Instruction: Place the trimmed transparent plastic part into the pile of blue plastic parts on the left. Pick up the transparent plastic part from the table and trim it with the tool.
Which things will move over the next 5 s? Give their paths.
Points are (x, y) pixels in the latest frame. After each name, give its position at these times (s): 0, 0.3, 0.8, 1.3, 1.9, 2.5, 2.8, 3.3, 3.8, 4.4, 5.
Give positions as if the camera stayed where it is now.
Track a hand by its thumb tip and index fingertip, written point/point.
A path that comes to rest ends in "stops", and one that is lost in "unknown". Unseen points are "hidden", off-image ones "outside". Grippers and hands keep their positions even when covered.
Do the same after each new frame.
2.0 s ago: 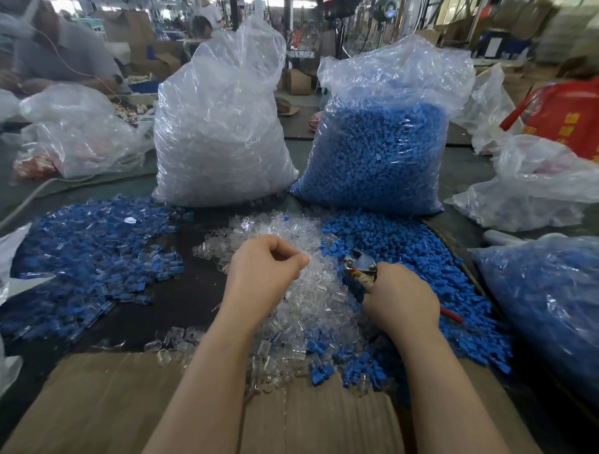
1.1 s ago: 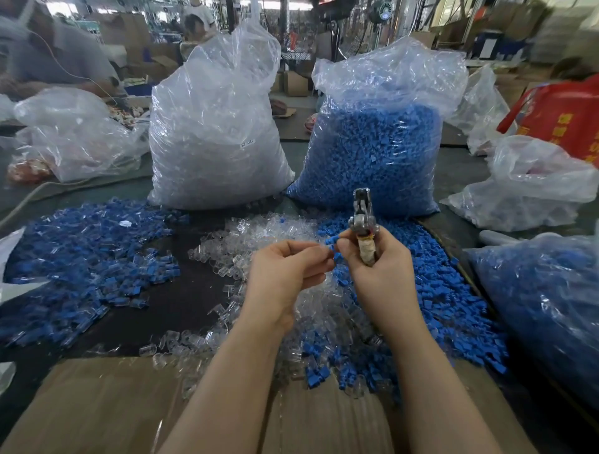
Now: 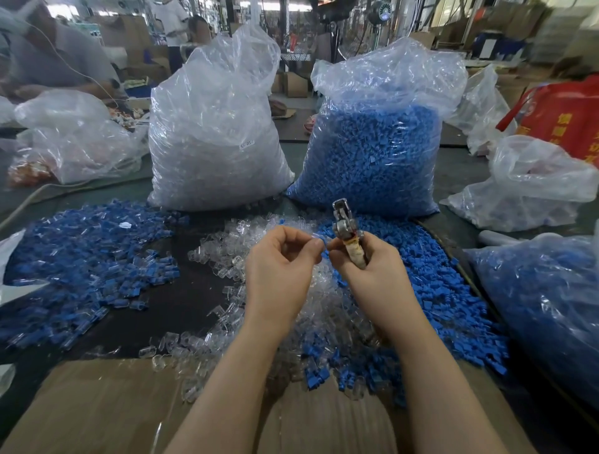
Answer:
metal pliers with taped handle: (350, 241) (344, 256) (342, 256) (345, 254) (370, 262) (364, 273) (361, 278) (359, 280) (363, 253) (358, 241) (368, 233)
small transparent plastic part: (321, 240) (317, 237) (316, 236) (292, 234) hidden hidden hidden hidden hidden hidden hidden
small transparent plastic part: hidden hidden hidden hidden hidden hidden hidden (246, 273) (303, 248) (309, 240) (324, 239)
left hand: (319, 241)/(317, 243) (312, 239)/(312, 238) (311, 240)/(311, 239) (291, 237)/(288, 235) (126, 280)/(125, 269) (229, 293)/(231, 286) (232, 297)/(237, 287) (250, 271)/(248, 251) (301, 246)/(297, 242) (306, 246)/(303, 234) (327, 245)/(315, 230)
right hand: (330, 252)/(328, 251) (327, 270)/(326, 268) (329, 273)/(327, 273) (336, 267)/(338, 269) (370, 267)/(380, 276) (367, 284)/(376, 285) (363, 289)/(374, 289) (365, 295)/(373, 292) (361, 261)/(373, 270) (339, 248)/(346, 246) (335, 237)/(340, 235)

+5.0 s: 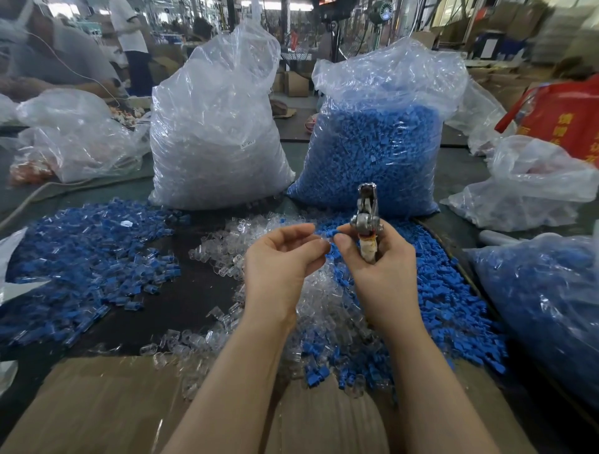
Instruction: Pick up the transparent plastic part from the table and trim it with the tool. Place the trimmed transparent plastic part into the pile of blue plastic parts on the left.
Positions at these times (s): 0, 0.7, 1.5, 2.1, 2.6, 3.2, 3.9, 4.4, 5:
metal pliers with taped handle: (368, 232) (358, 232) (345, 253) (345, 256) (345, 255) (342, 256) (364, 258) (371, 268) (363, 276)
small transparent plastic part: (325, 238) (328, 233) (316, 227) (318, 231) (317, 231) (316, 231) hidden hidden hidden
left hand: (327, 244)/(316, 230) (331, 240)/(325, 231) (317, 234)/(308, 226) (319, 240)/(306, 227) (320, 240)/(307, 225) (315, 240)/(304, 226) (145, 270)/(142, 264) (195, 312)/(213, 296) (246, 295)/(231, 279)
right hand: (335, 236)/(340, 234) (334, 235)/(339, 242) (328, 268)/(325, 262) (332, 272)/(324, 271) (334, 270)/(327, 270) (338, 276)/(329, 276) (361, 267)/(370, 275) (372, 281)/(382, 284) (372, 294)/(378, 289)

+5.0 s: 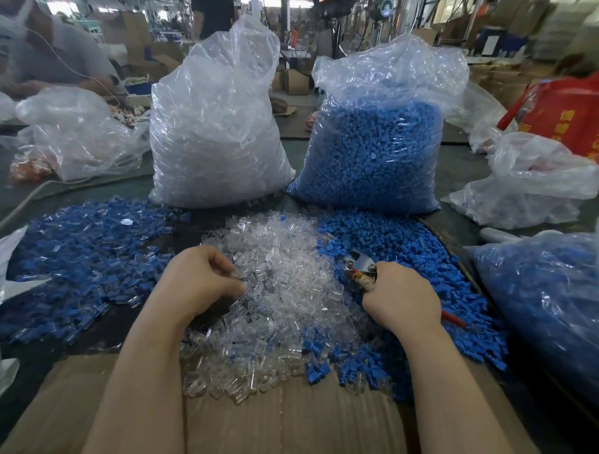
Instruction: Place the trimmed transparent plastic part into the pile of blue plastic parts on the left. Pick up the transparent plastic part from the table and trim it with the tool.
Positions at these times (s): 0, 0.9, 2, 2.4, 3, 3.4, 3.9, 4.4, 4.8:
metal pliers with taped handle: (363, 273) (350, 236) (355, 231) (351, 233) (346, 245) (341, 249) (339, 249) (357, 246) (351, 253)
small transparent plastic part: (241, 280) (318, 249) (325, 241) (327, 241) (314, 223) (316, 226) (315, 224) (156, 269) hidden
left hand: (247, 293)/(232, 277) (330, 266)/(318, 250) (325, 247)/(330, 239) (328, 246)/(328, 241) (309, 231)/(310, 227) (312, 232)/(313, 229) (312, 232)/(313, 227) (148, 271)/(149, 267) (190, 248)/(194, 243)
right hand: (372, 291)/(378, 286) (322, 248)/(326, 244) (332, 243)/(333, 239) (336, 251)/(331, 239) (327, 262)/(326, 255) (328, 268)/(322, 260) (335, 266)/(326, 264) (347, 261)/(348, 262) (345, 263)/(352, 267)

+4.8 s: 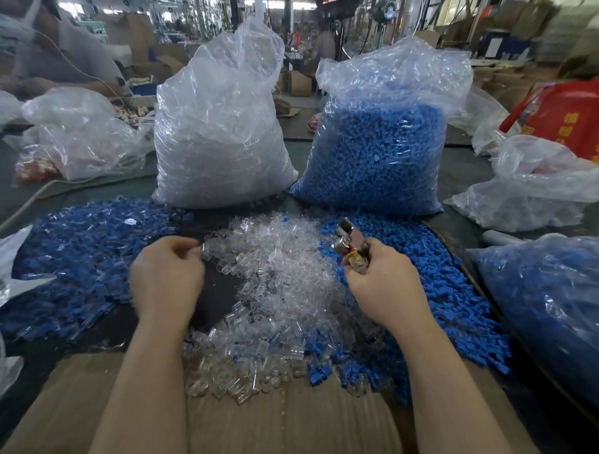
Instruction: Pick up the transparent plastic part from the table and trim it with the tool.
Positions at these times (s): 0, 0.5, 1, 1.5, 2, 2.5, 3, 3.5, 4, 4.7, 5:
metal pliers with taped handle: (354, 254) (339, 260) (372, 247) (371, 269) (372, 249) (360, 275) (361, 253) (350, 222) (351, 218) (344, 234) (334, 250)
small transparent plastic part: hidden hidden hidden hidden (265, 268) (274, 265) (286, 255) (313, 241) (328, 234) (312, 229) (298, 223)
left hand: (193, 247)/(197, 243) (327, 247)/(328, 250) (232, 272)/(223, 248) (248, 283)/(249, 264) (265, 275)/(265, 267) (270, 267)/(271, 263) (281, 258)/(282, 253) (311, 244)/(307, 237) (325, 240)/(327, 233) (310, 235)/(307, 230) (296, 227)/(294, 224)
right hand: (347, 264)/(354, 268) (339, 277)/(338, 264) (377, 267)/(387, 263) (384, 287)/(393, 285) (368, 269)/(374, 275) (363, 297)/(372, 296) (358, 274)/(367, 277) (329, 243)/(337, 248) (333, 238)/(340, 244) (329, 267)/(328, 261) (323, 281)/(327, 273)

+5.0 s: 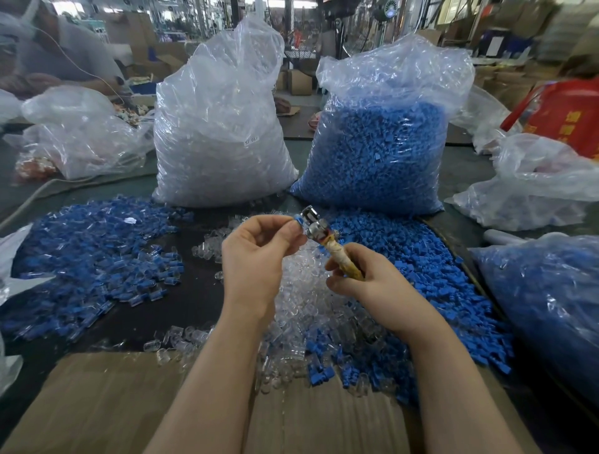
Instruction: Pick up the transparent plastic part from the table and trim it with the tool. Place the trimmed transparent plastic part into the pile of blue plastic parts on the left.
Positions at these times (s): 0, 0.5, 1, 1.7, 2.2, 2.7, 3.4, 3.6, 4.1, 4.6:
metal pliers with taped handle: (335, 249) (333, 251) (336, 250) (379, 245) (389, 250) (379, 267) (374, 250) (370, 230) (359, 229) (355, 229)
small transparent plastic part: hidden hidden hidden hidden hidden (261, 237) (306, 247) (324, 254) (331, 256) (345, 253)
left hand: (297, 225)/(295, 222) (296, 226)/(296, 223) (285, 231)/(284, 227) (182, 253)/(181, 248) (225, 271)/(217, 266) (263, 241)/(259, 230) (305, 251)/(300, 243) (322, 257)/(329, 246) (330, 258)/(344, 245) (345, 255)/(344, 249)
right hand: (324, 280)/(328, 272) (331, 284)/(331, 275) (336, 280)/(339, 274) (378, 258)/(382, 260) (391, 271)/(401, 277) (392, 293)/(400, 295) (363, 267)/(380, 274) (346, 254)/(357, 258) (329, 258)/(340, 255) (328, 260)/(337, 257)

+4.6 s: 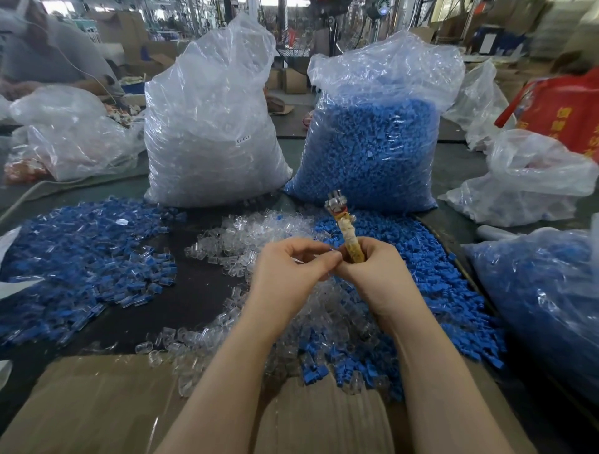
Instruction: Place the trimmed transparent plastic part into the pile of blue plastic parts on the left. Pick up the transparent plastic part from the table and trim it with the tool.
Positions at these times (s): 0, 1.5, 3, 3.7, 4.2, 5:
metal pliers with taped handle: (347, 228) (352, 216) (339, 252) (333, 254) (362, 250) (369, 270)
small transparent plastic part: (337, 253) (321, 241) (303, 225) (301, 227) (167, 263) hidden
left hand: (338, 255)/(336, 249) (321, 242)/(314, 236) (304, 230)/(301, 223) (298, 232)/(296, 224) (158, 262)/(158, 259) (239, 289)/(242, 281)
right hand: (320, 260)/(330, 257) (328, 235)/(334, 239) (326, 282)/(324, 271) (339, 285)/(330, 280) (360, 261)/(362, 258) (380, 287)/(390, 288)

